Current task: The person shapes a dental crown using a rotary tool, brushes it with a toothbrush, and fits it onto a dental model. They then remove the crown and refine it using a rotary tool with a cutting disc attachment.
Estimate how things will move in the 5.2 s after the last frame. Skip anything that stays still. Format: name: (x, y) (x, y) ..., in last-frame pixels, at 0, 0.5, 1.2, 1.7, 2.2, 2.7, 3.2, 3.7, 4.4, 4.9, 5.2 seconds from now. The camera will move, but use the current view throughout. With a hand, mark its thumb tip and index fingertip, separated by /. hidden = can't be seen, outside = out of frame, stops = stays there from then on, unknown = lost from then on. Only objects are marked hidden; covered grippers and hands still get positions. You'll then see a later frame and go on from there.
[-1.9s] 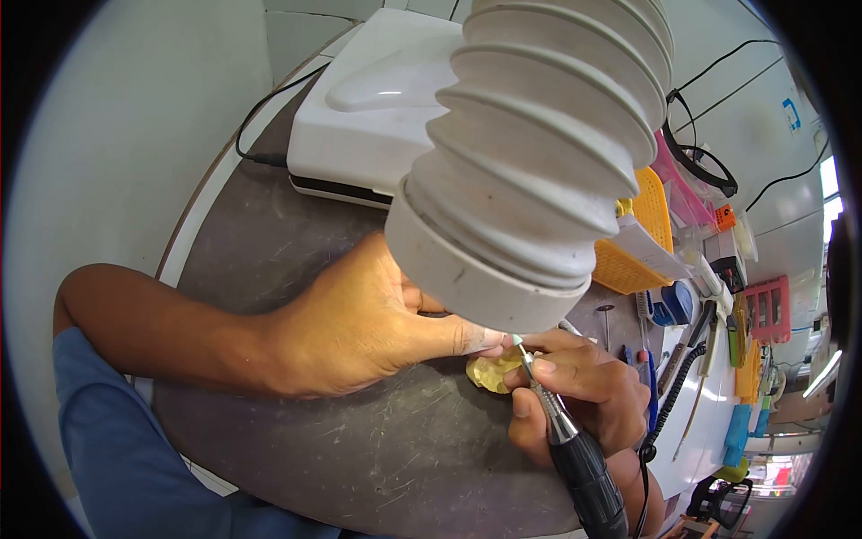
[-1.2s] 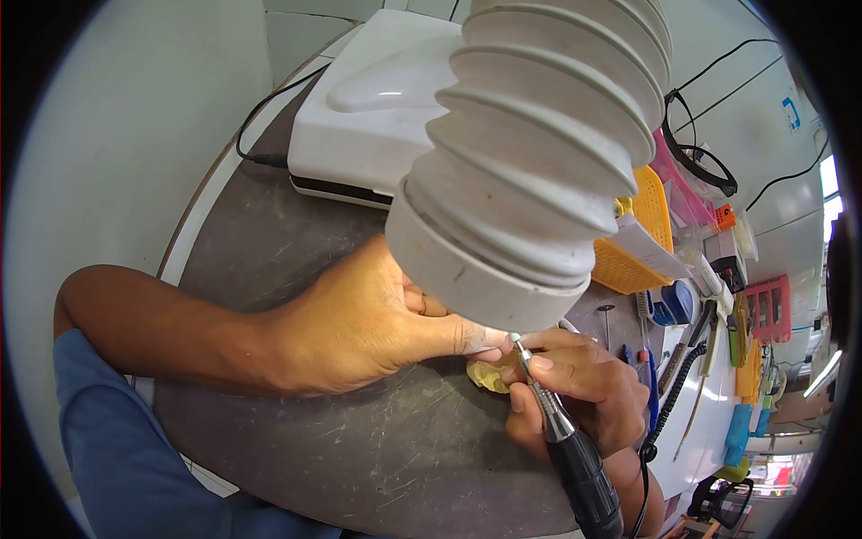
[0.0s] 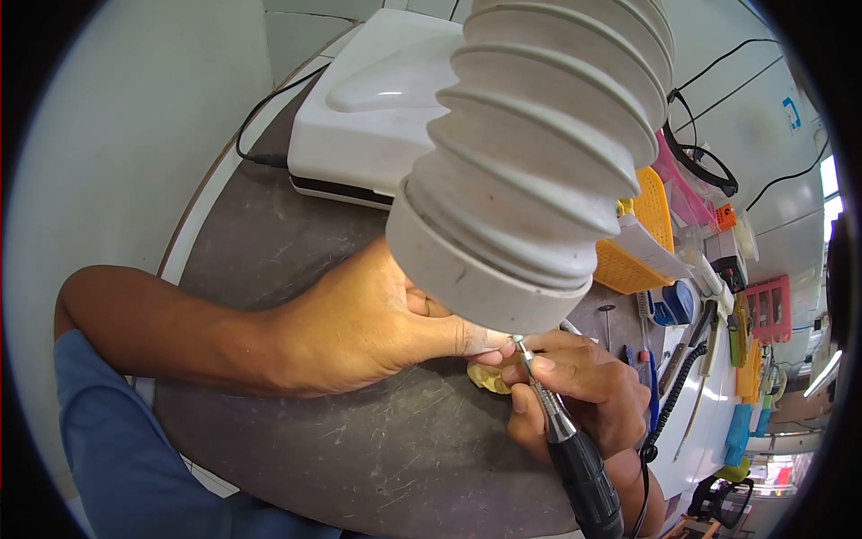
grinding bur with pale tip: (520, 344) (520, 343) (545, 340) (526, 353) (542, 346) (540, 343) stops
left hand: (504, 340)/(515, 284) (502, 339)/(514, 298) (509, 336)/(521, 281) (505, 334)/(518, 305) (503, 342)/(518, 301) (502, 350)/(517, 290) (508, 341)/(515, 322) (507, 344)/(517, 318) (506, 347)/(519, 317) stops
right hand: (513, 382)/(545, 354) (516, 382)/(545, 358) (514, 390)/(559, 363) (492, 412)/(537, 383) (507, 404)/(551, 375) (511, 394)/(553, 364) stops

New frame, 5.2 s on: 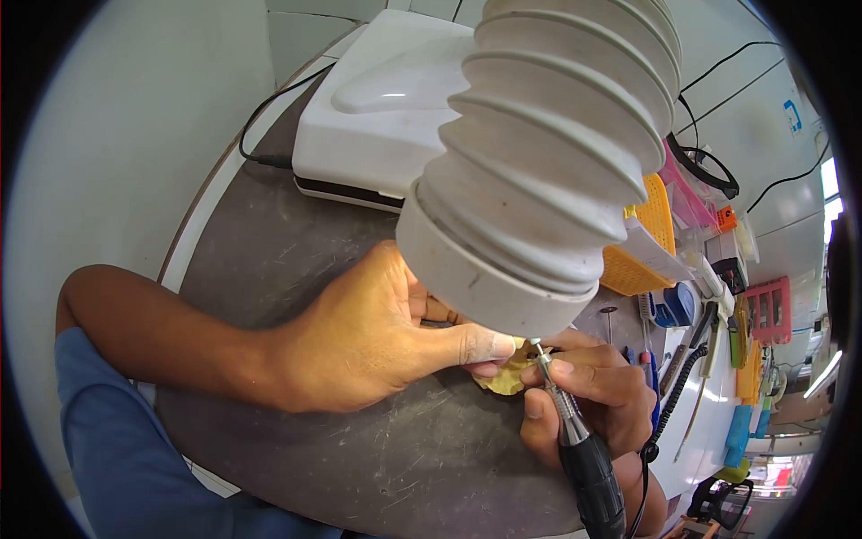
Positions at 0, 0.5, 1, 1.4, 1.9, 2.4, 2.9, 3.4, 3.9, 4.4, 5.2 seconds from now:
black and silver rotary handpiece: (583, 454) (579, 458) (577, 460) (611, 429) (616, 415) (759, 428) (691, 456) (682, 406) (681, 437) stops
small dental crown: (519, 342) (518, 342) (518, 344) (517, 343) (518, 353) (504, 350) (516, 354) (539, 378) (525, 428) (517, 438) (516, 443)
blue toothbrush: (651, 357) (651, 357) (651, 357) (651, 357) (651, 357) (651, 357) (651, 357) (651, 357) (651, 357) (685, 391) (563, 487)
grinding bur with pale tip: (537, 345) (532, 348) (527, 351) (604, 293) (581, 294) (741, 347) (637, 503) (648, 471) stops
left hand: (516, 344)/(529, 316) (513, 348)/(526, 312) (509, 346)/(523, 311) (516, 349)/(526, 318) (513, 355)/(529, 336) (508, 365)/(515, 341) (524, 361)/(521, 355) (545, 378)/(550, 357) (525, 435)/(540, 403) (503, 451)/(526, 425) (506, 459)/(534, 388)
right hand: (513, 394)/(552, 365) (509, 399)/(547, 369) (504, 404)/(543, 372) (519, 388)/(574, 340) (552, 336)/(562, 311) (786, 370)/(739, 324) (666, 458)/(669, 443) (681, 418)/(702, 406) (698, 382)/(697, 373) (678, 386)/(681, 373) (561, 480)/(563, 453)

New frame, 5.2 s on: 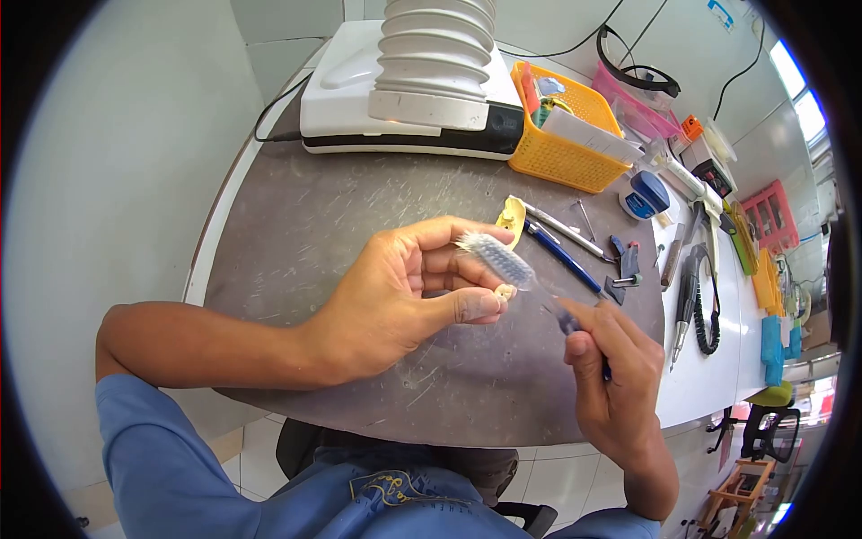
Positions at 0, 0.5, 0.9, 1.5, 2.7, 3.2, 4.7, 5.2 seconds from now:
small dental crown: (505, 292) (505, 294) (506, 294) (497, 287) (499, 290) (490, 288) (565, 246) (536, 276)
yellow dental model: (509, 222) (509, 222) (509, 222) (509, 222) (509, 222) (509, 222) (509, 222) (499, 249)
blue toothbrush: (552, 307) (597, 332) (608, 347) (615, 323) (589, 312) (559, 326) (624, 250) (624, 250)
left hand: (496, 301)/(507, 244) (497, 308)/(509, 233) (498, 304)/(512, 240) (489, 296)/(504, 271) (487, 295)/(498, 279) (488, 293)/(491, 260) (473, 254)/(467, 254) (466, 254)/(474, 237)
right hand: (565, 336)/(557, 304) (603, 352)/(595, 321) (603, 366)/(599, 335) (614, 346)/(617, 312) (595, 333)/(589, 302) (577, 347)/(578, 304) (570, 256)/(570, 234) (550, 286)/(550, 269)

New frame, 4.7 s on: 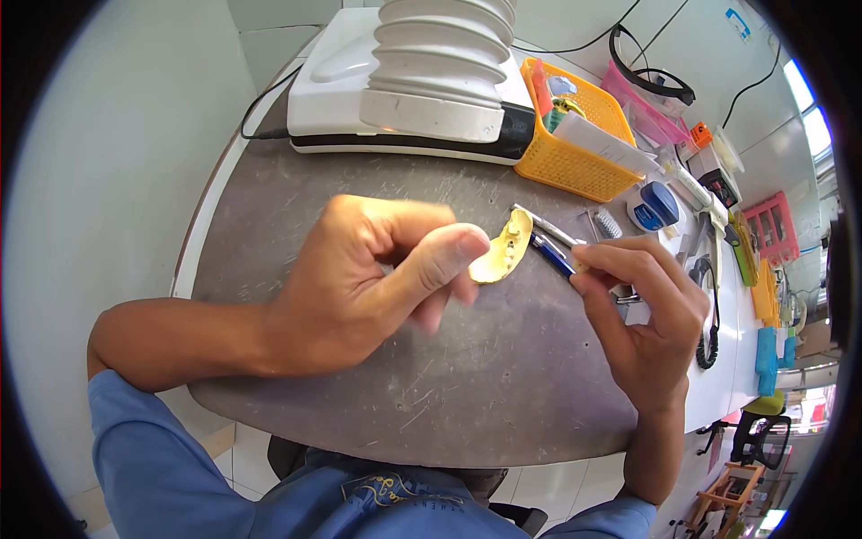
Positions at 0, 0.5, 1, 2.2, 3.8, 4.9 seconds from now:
small dental crown: (576, 271) (540, 295) (521, 284) (532, 278) (517, 303) (519, 305)
yellow dental model: (504, 252) (505, 267) (505, 286) (521, 284) (500, 281) (503, 281)
left hand: (477, 281)/(471, 278) (468, 272)/(477, 254) (466, 278)/(486, 274) (490, 251)/(503, 252) (492, 271)/(498, 239) unknown
right hand: (580, 281)/(583, 259) (554, 306)/(556, 288) (539, 292)/(536, 272) (525, 325)/(544, 262) (520, 309)/(510, 294) (518, 309)/(513, 293)

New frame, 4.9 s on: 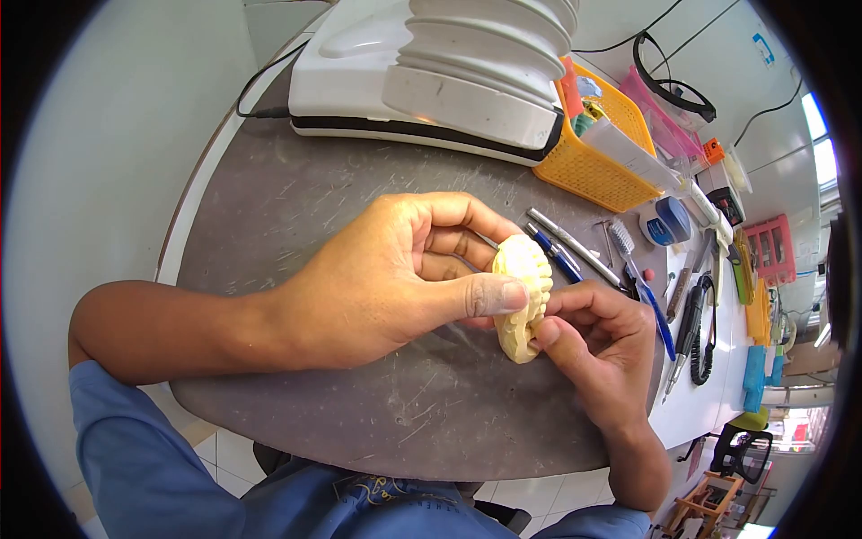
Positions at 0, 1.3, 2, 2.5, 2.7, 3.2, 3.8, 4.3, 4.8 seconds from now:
small dental crown: (536, 323) (541, 318) (524, 331) (519, 343) (518, 343) (516, 339) (515, 339) (513, 336) (483, 306)
yellow dental model: (523, 298) (530, 294) (515, 313) (503, 330) (503, 329) (502, 326) (502, 326) (501, 322) (483, 304)
right hand: (535, 329)/(530, 310) (537, 348)/(566, 300) (520, 363)/(558, 321) (508, 380)/(547, 331) (508, 381)/(545, 331) (509, 381)/(541, 330) (508, 380)/(541, 329) (507, 374)/(541, 324) (741, 314)/(735, 303)

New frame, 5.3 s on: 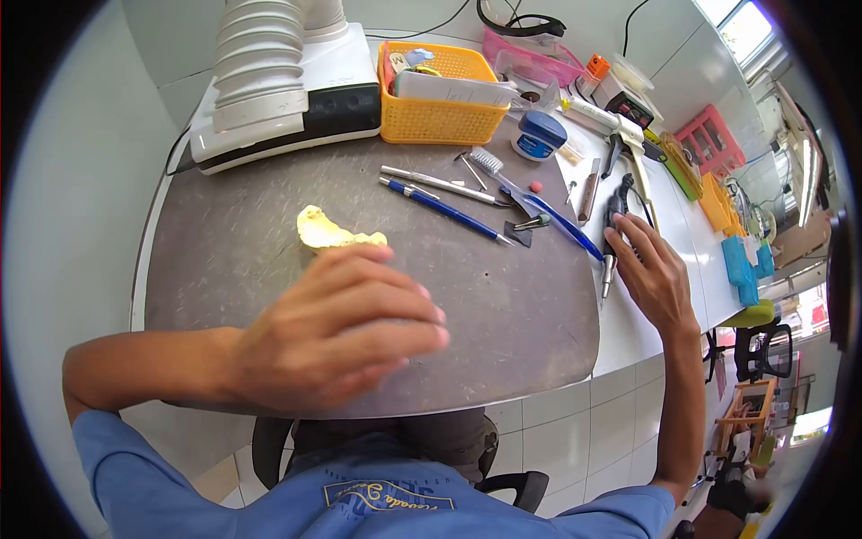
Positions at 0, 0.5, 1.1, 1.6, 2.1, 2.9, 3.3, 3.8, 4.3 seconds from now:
black and silver rotary handpiece: (614, 232) (619, 335) (542, 274) (538, 277) (539, 279) (541, 281) (535, 273) (536, 260) (543, 257)
grinding bur with pale tip: (602, 303) (727, 318) (481, 150) (451, 159) (440, 169) stops
cutting disc on metal shank: (473, 171) (473, 171) (473, 171) (473, 171) (525, 124) (529, 137) (521, 158) (547, 150) hidden
left hand: (396, 352)/(435, 331) (562, 371)/(597, 296) (551, 348)/(534, 313) (551, 343)/(526, 312) (551, 345)/(531, 321) (550, 347)/(526, 324) (550, 343)/(526, 323) (547, 334)/(527, 312) (364, 283)/(362, 230)
right hand: (627, 256)/(614, 232) (577, 368)/(613, 314) (504, 115)/(494, 141) (470, 163)/(474, 141) (511, 108)/(512, 81) (517, 121)/(514, 102) (509, 143)/(507, 122) (506, 255)/(516, 255) (485, 267)/(489, 212)

